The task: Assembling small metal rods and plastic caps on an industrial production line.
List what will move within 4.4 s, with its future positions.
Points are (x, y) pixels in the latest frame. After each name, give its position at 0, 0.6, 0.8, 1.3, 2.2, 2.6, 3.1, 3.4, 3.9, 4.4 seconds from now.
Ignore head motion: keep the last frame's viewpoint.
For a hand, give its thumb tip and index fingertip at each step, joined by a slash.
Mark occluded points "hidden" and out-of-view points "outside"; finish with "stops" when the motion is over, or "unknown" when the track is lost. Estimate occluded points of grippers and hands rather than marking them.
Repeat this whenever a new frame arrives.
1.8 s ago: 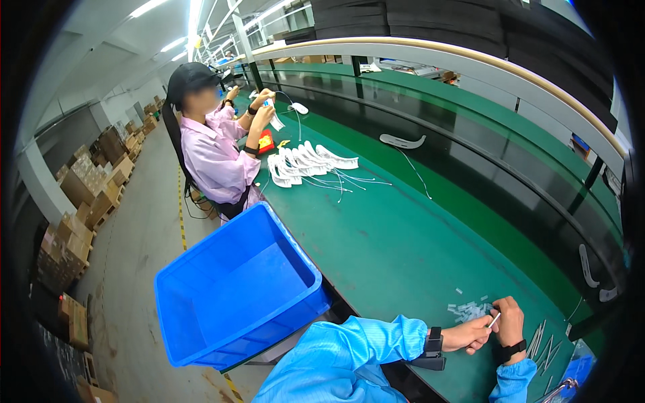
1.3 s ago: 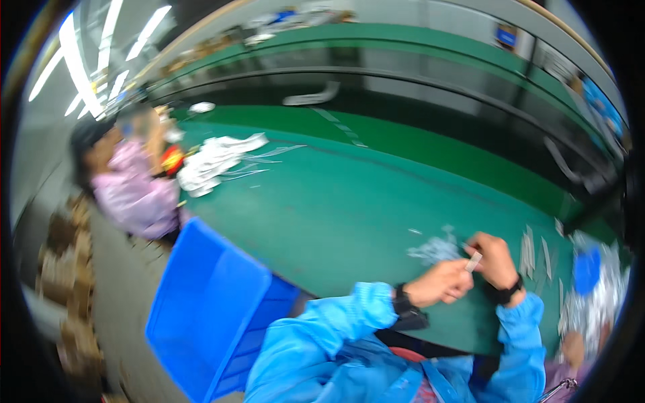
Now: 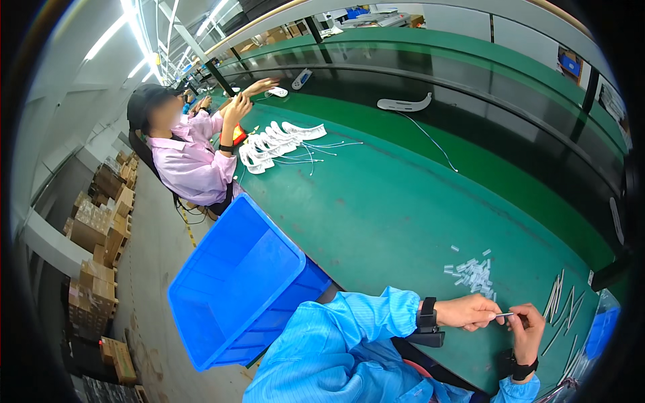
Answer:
thin silver metal rod: (499, 315) (497, 317) (498, 318) (495, 323) (492, 325) (491, 328) (486, 325) (486, 321) (485, 293) (492, 307)
left hand: (495, 315)/(499, 325) (492, 319)/(494, 329) (492, 320)/(494, 330) (489, 324)/(493, 332) (489, 328)/(492, 335) (487, 329)/(490, 338) (481, 329)/(489, 334) (482, 321)/(491, 316) (486, 284)/(487, 289) (498, 292)/(497, 301)
right hand: (512, 315)/(514, 313) (511, 320)/(516, 316) (512, 320)/(516, 317) (506, 325)/(510, 322) (503, 329)/(506, 325) (502, 333)/(505, 330) (500, 331)/(501, 326) (497, 328)/(500, 324) (500, 300)/(505, 290) (507, 299)/(509, 299)

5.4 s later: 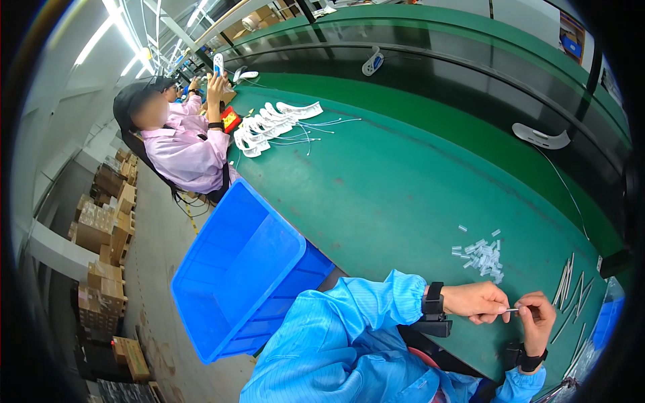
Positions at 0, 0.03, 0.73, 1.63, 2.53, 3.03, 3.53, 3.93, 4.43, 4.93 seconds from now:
thin silver metal rod: (506, 310) (506, 310) (507, 309) (506, 311) (502, 315) (504, 314) (499, 314) (562, 328) (586, 343) (586, 343)
left hand: (505, 309)/(501, 323) (505, 310)/(501, 323) (505, 310)/(504, 320) (502, 311)/(501, 321) (499, 316)/(497, 311) (499, 314)/(497, 310) (494, 313)/(493, 313) (491, 296)/(497, 295) (488, 300)/(492, 301) (492, 309)/(496, 309)
right hand: (521, 306)/(523, 304) (521, 306)/(522, 304) (521, 307)/(523, 307) (517, 312)/(520, 310) (504, 322)/(512, 316) (505, 319)/(511, 314) (500, 320)/(504, 312) (561, 347)/(565, 344) (548, 337)/(554, 337) (553, 352)/(557, 348)

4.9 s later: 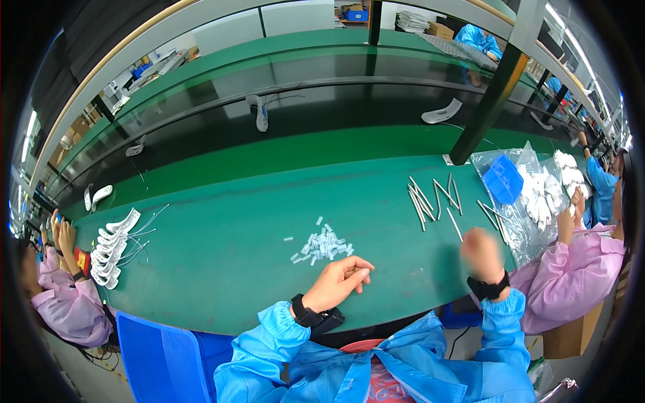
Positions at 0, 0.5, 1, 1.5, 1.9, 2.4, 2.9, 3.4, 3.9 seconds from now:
thin silver metal rod: (456, 226) (329, 235) (328, 206) (316, 243) (308, 233) (365, 255) (365, 258) (364, 265) (366, 267)
left hand: (367, 273)/(372, 269) (335, 241)/(348, 247) (328, 239)/(338, 247) (320, 239)/(330, 239) (313, 235)/(322, 241) (357, 264)/(367, 264) (359, 265)/(369, 265) (360, 271)/(367, 271) (361, 273)/(367, 271)
right hand: (466, 245)/(466, 240) (365, 250)/(361, 241) (346, 218)/(347, 204) (348, 247)/(344, 240) (345, 244)/(345, 238) (382, 245)/(378, 240) (381, 251)/(375, 244) (378, 265)/(370, 257) (378, 266)/(375, 260)

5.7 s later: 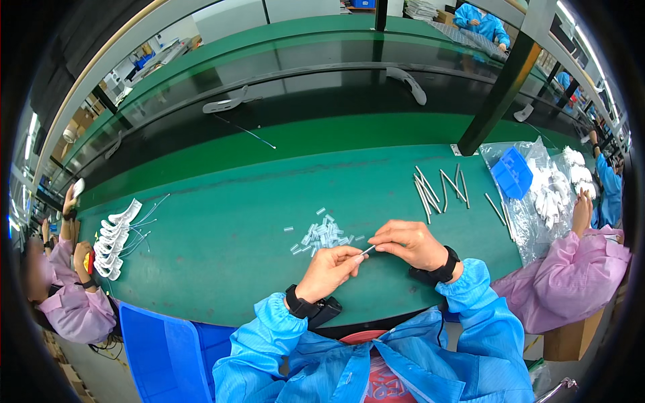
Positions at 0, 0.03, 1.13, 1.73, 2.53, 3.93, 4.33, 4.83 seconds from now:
thin silver metal rod: (465, 189) (465, 189) (465, 189) (465, 189) (351, 247) (365, 253) (364, 260) (366, 259)
left hand: (360, 257)/(366, 258) (360, 258)/(366, 259) (362, 262)/(366, 260) (355, 258)/(362, 256) (350, 247)/(360, 246) (362, 257)/(371, 258) (363, 261)/(373, 265) (363, 263)/(372, 264)
right hand: (379, 250)/(373, 241) (379, 251)/(373, 242) (387, 261)/(385, 254) (480, 210)/(485, 202) (374, 266)/(371, 254) (382, 245)/(379, 240) (379, 259)/(372, 252) (379, 258)/(375, 253)

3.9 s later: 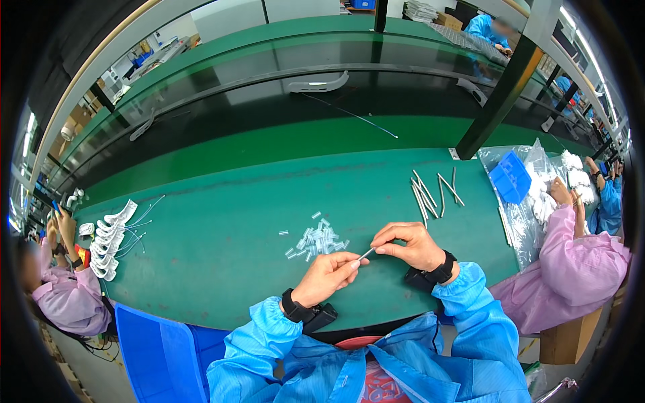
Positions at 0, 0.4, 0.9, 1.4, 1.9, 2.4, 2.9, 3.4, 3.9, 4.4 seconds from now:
thin silver metal rod: (361, 258) (360, 265) (361, 264) (326, 236) (328, 247) (354, 259) (358, 261) (359, 261) (360, 265) (359, 267)
left hand: (357, 262)/(367, 263) (359, 266)/(369, 270) (359, 268)/(367, 269) (314, 235)/(320, 231) (325, 236)/(336, 233) (354, 259)/(364, 259) (357, 263)/(366, 266) (357, 263)/(366, 266) (359, 268)/(367, 269) (360, 268)/(365, 268)
right hand: (378, 250)/(375, 245) (374, 264)/(368, 257) (375, 263)/(371, 258) (362, 247)/(357, 236) (355, 251)/(354, 244) (380, 246)/(377, 239) (377, 255)/(374, 248) (377, 256)/(375, 249) (375, 264)/(370, 257) (372, 268)/(368, 261)

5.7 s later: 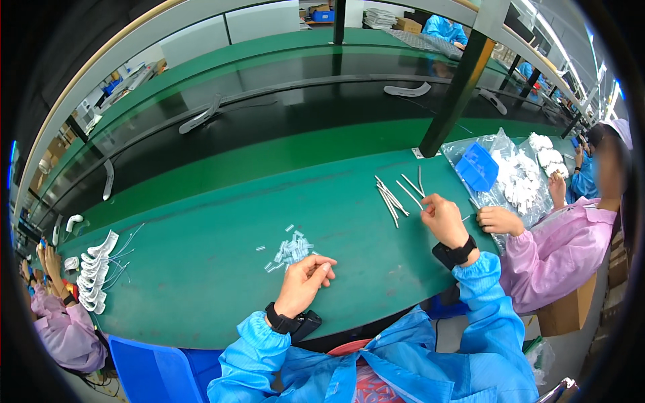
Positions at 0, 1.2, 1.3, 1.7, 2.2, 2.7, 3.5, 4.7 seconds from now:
thin silver metal rod: (410, 194) (310, 249) (309, 250) (313, 255) (313, 261) (309, 252) (303, 238) (311, 246)
left hand: (328, 265)/(335, 264) (286, 255)/(289, 263) (287, 255)/(290, 263) (294, 263)/(302, 274) (281, 264)/(288, 272) (270, 253)/(282, 271) (299, 253)/(310, 256) (293, 249)/(301, 244)
right hand: (422, 213)/(424, 207) (321, 275)/(334, 271) (320, 275)/(335, 270) (320, 277)/(333, 277) (315, 270)/(319, 281) (313, 275)/(312, 267) (341, 246)/(341, 237) (344, 253)/(340, 244)

